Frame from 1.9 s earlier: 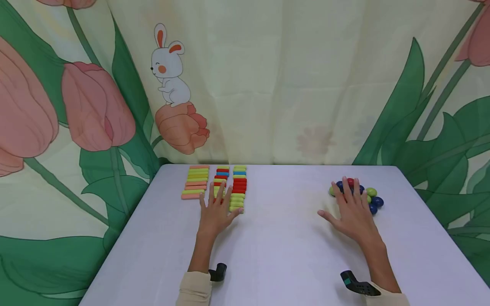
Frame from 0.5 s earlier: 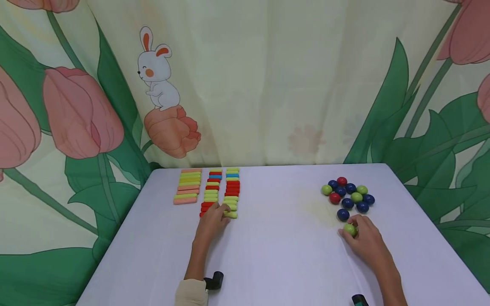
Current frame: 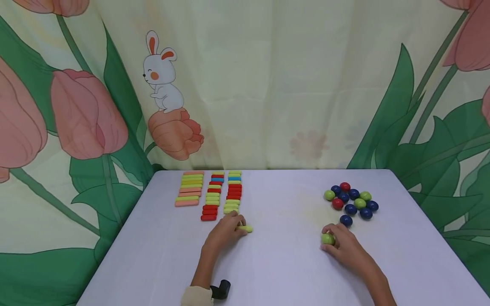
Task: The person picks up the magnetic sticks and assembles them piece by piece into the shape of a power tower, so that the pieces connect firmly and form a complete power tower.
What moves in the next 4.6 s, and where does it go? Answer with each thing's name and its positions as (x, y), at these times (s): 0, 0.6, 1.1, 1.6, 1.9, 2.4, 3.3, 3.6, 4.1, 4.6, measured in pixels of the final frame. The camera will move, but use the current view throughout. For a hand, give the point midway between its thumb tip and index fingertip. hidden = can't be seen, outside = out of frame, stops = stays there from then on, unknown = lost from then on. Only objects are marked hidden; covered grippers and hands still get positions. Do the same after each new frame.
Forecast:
short lime-green magnetic stick: (245, 229) (267, 235) (264, 233) (258, 242) (258, 245) (263, 236) (271, 227) stops
green magnetic ball: (328, 239) (280, 233) (273, 228) (257, 225) (254, 229) (250, 228) (257, 226) stops
dark blue magnetic ball: (346, 220) (346, 220) (346, 220) (346, 220) (345, 219) (340, 224) (286, 227) stops
left hand: (248, 233) (271, 240) (270, 234) (265, 229) (261, 231) (259, 227) (265, 224) (266, 224) (266, 223) (262, 225)
right hand: (325, 241) (281, 234) (282, 230) (326, 214) (350, 216) (342, 223) (288, 226) (285, 226) (284, 226) (280, 227)

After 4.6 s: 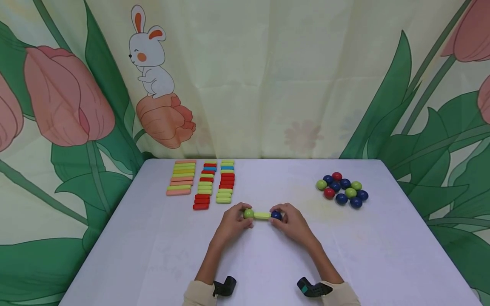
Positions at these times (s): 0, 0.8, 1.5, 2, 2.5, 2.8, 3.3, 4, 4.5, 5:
short lime-green magnetic stick: (262, 216) (267, 209) (269, 208) (268, 208) (268, 208) (269, 205) stops
green magnetic ball: (249, 214) (255, 206) (256, 204) (256, 204) (255, 203) (257, 199) stops
short lime-green magnetic stick: (223, 201) (225, 201) (240, 215) (254, 217) (254, 216) (253, 212) (253, 210) (254, 206) hidden hidden
short red magnetic stick: (201, 207) (201, 207) (201, 207) (201, 207) (201, 207) (203, 205) (203, 210) (247, 214) (266, 218) (269, 219)
left hand: (255, 215) (228, 204) (245, 218) (257, 216) (248, 213) (214, 208) (205, 212) (249, 217) (269, 222) (268, 217)

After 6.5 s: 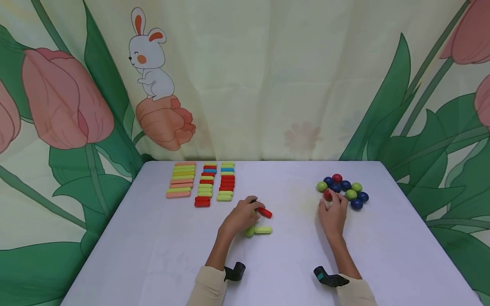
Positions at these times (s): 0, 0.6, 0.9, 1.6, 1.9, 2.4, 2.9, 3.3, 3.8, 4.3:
short lime-green magnetic stick: hidden (246, 236) (249, 234) (252, 232) (255, 233) (254, 233) (257, 234) (260, 233) (265, 228) (266, 224)
green magnetic ball: (249, 231) (251, 248) (257, 245) (262, 242) (265, 242) (266, 243) (269, 242) (274, 237) (277, 229) (279, 226)
short lime-green magnetic stick: (263, 229) (263, 241) (266, 234) (269, 230) (272, 230) (271, 230) (269, 229) (269, 223) (270, 214) (272, 212)
short red magnetic stick: (264, 212) (255, 221) (254, 217) (255, 213) (258, 213) stops
red magnetic ball: (328, 195) (322, 196) (320, 196) (283, 203) (267, 208) (266, 210) (266, 210) (265, 209) (264, 205) (265, 202)
left hand: (264, 214) (255, 225) (254, 223) (257, 219) (260, 220) (259, 219) (260, 220) (260, 221) (262, 217) (255, 209)
right hand: (330, 196) (323, 195) (320, 195) (285, 203) (269, 210) (280, 227) (274, 229) (272, 221) (272, 214) (275, 211)

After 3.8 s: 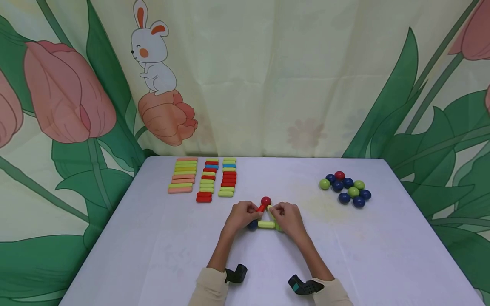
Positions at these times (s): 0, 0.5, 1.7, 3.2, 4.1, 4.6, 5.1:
short lime-green magnetic stick: (266, 224) (268, 221) (274, 218) (272, 213) stops
green magnetic ball: (279, 226) (281, 223) (286, 214) stops
dark blue magnetic ball: (253, 224) (254, 221) (260, 221) (259, 212) stops
short lime-green magnetic stick: (272, 211) (273, 209) (275, 205) (279, 203) stops
short red magnetic stick: (261, 209) (260, 209) (263, 208) (268, 201) stops
red magnetic ball: (266, 201) (266, 199) (265, 196) (274, 192) stops
short lime-green magnetic stick: (226, 194) (226, 194) (239, 197) (274, 185) stops
short lime-green magnetic stick: (227, 190) (227, 190) (227, 190) hidden (229, 192) (241, 197) (256, 201)
left hand: (263, 214) (256, 206) (242, 199) (249, 187) (234, 195) (244, 199) (259, 200)
right hand: (274, 211) (276, 208) (284, 213) (283, 217) (285, 214) stops

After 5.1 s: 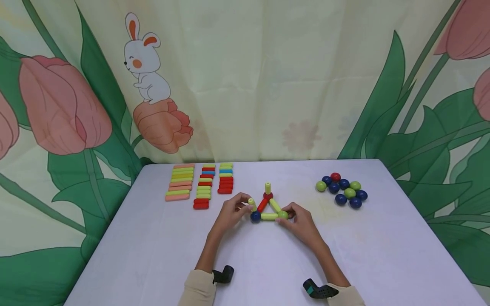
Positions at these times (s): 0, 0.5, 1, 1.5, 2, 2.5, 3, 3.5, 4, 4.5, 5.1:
short red magnetic stick: (201, 207) (201, 207) (202, 208) (204, 210) (216, 219) (269, 218) (278, 208) stops
green magnetic ball: (320, 186) (320, 186) (320, 186) (320, 186) (320, 186) (320, 186) (320, 186) (320, 186) (320, 186) (320, 187) (311, 192)
left hand: (255, 204) (259, 206) (224, 203) (209, 212) (222, 224) (272, 224) (283, 212) (265, 204) (255, 214) stops
right hand: (282, 216) (282, 217) (282, 217) (282, 216) (283, 218) (281, 218) (282, 220) (282, 219) (286, 215) (326, 183) (311, 191)

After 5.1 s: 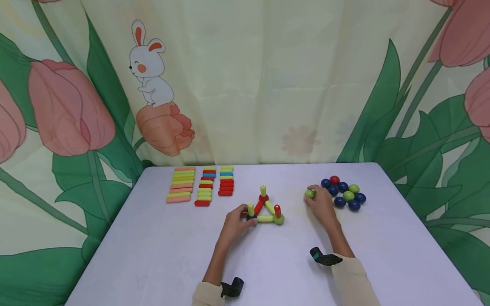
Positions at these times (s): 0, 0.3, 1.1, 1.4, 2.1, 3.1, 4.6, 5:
short lime-green magnetic stick: (265, 218) (266, 220) (268, 221) (269, 221) (271, 220) (273, 220) (278, 223) (284, 225)
dark blue magnetic ball: (251, 218) (252, 220) (254, 221) (256, 222) (258, 223) (261, 226) (271, 235) (281, 240)
short lime-green magnetic stick: (269, 207) (271, 208) (273, 210) (273, 210) (273, 207) (272, 208) (271, 212) (273, 217)
short red magnetic stick: (258, 207) (259, 208) (261, 209) (262, 209) (262, 208) (261, 208) (263, 222) (269, 229)
red magnetic ball: (263, 198) (265, 199) (267, 200) (266, 201) (263, 200) (261, 202) (258, 212) (259, 221)
short lime-green magnetic stick: (263, 190) (265, 191) (267, 193) (266, 194) (263, 193) (261, 195) (257, 206) (258, 215)
short lime-green magnetic stick: (250, 209) (251, 209) (253, 211) (254, 214) (259, 214) (261, 217) (270, 226) (282, 231)
green magnetic ball: (310, 194) (293, 187) (267, 183) (266, 185) (262, 183) (260, 185) (255, 196) (257, 206)
dark blue magnetic ball: (339, 201) (339, 201) (339, 201) (339, 201) hidden (289, 197) (284, 199) (286, 201)
left hand: (257, 217) (258, 216) (260, 218) (260, 220) (264, 223) (264, 226) (258, 213) (263, 221)
right hand: (310, 193) (295, 187) (271, 183) (288, 181) (339, 200) (291, 197) (290, 211) (320, 193)

